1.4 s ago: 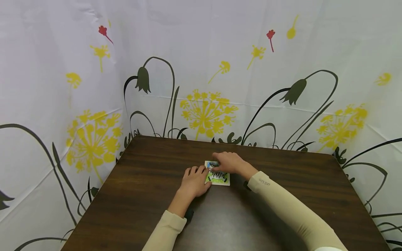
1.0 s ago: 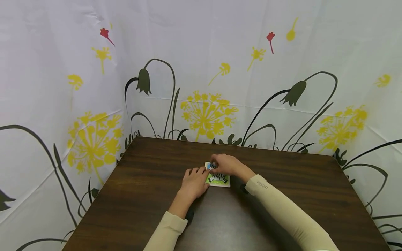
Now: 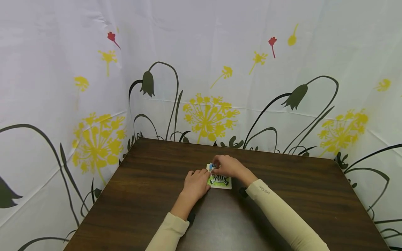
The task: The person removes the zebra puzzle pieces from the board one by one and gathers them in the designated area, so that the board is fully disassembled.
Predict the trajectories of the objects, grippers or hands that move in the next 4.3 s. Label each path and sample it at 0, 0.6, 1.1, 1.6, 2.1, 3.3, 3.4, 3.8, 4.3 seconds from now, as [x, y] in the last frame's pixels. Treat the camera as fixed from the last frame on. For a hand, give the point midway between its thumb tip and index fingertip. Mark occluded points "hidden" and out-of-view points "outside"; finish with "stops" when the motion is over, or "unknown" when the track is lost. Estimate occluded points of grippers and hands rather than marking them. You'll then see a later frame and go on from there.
blue corner puzzle piece with lettering: [212, 166] [224, 163] [239, 166] [240, 168] [239, 168] hidden hidden hidden hidden
right hand: [204, 167] [216, 164] [230, 166] [231, 168] [230, 168] [207, 170] stops

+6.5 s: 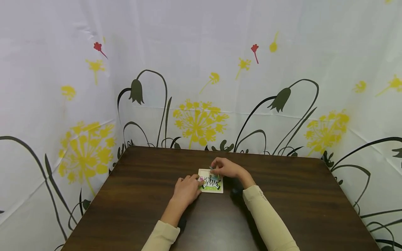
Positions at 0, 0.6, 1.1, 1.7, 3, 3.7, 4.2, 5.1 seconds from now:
blue puzzle piece with zebra mane: [212, 171] [225, 165] [238, 166] [239, 170] stops
blue and green corner puzzle piece: [218, 176] [218, 176] [218, 176] [218, 176] [218, 174] [218, 174] [218, 173] [225, 166]
right hand: [203, 169] [216, 165] [228, 166] [229, 171] [207, 176] [207, 176] [207, 176] [214, 168]

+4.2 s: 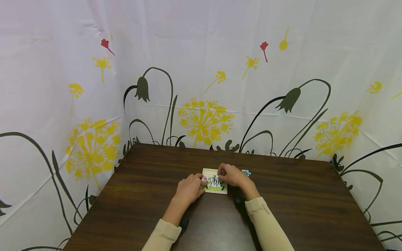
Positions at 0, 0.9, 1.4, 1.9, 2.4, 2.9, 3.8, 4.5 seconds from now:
blue and green corner puzzle piece: [222, 173] [229, 166] [242, 165] [253, 171] [254, 173] stops
right hand: [211, 176] [218, 168] [232, 164] [244, 171] [244, 173] [239, 166] [197, 178] [197, 177]

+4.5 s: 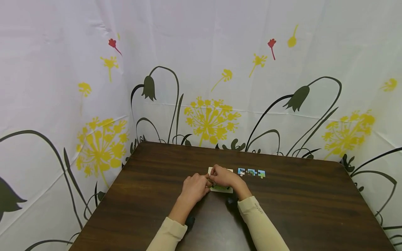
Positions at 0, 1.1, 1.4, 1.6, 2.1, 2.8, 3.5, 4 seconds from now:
puzzle piece with pink zebra muzzle: [212, 177] [222, 174] [233, 176] [237, 180] [238, 180] stops
right hand: [203, 175] [213, 171] [224, 172] [229, 175] [233, 180] [235, 180] [236, 177] [216, 176]

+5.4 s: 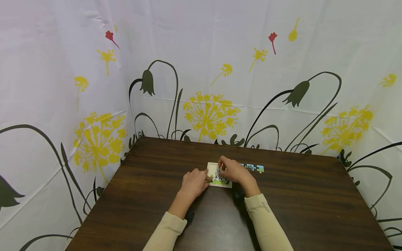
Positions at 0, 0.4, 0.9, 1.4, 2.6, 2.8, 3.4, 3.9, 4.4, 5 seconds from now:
puzzle piece with zebra stripes: [220, 174] [220, 173] [226, 172] [241, 172] [251, 177] [251, 177] [250, 179] hidden hidden hidden
right hand: [211, 169] [211, 168] [219, 166] [233, 165] [245, 175] [245, 176] [229, 170] [215, 174] stops

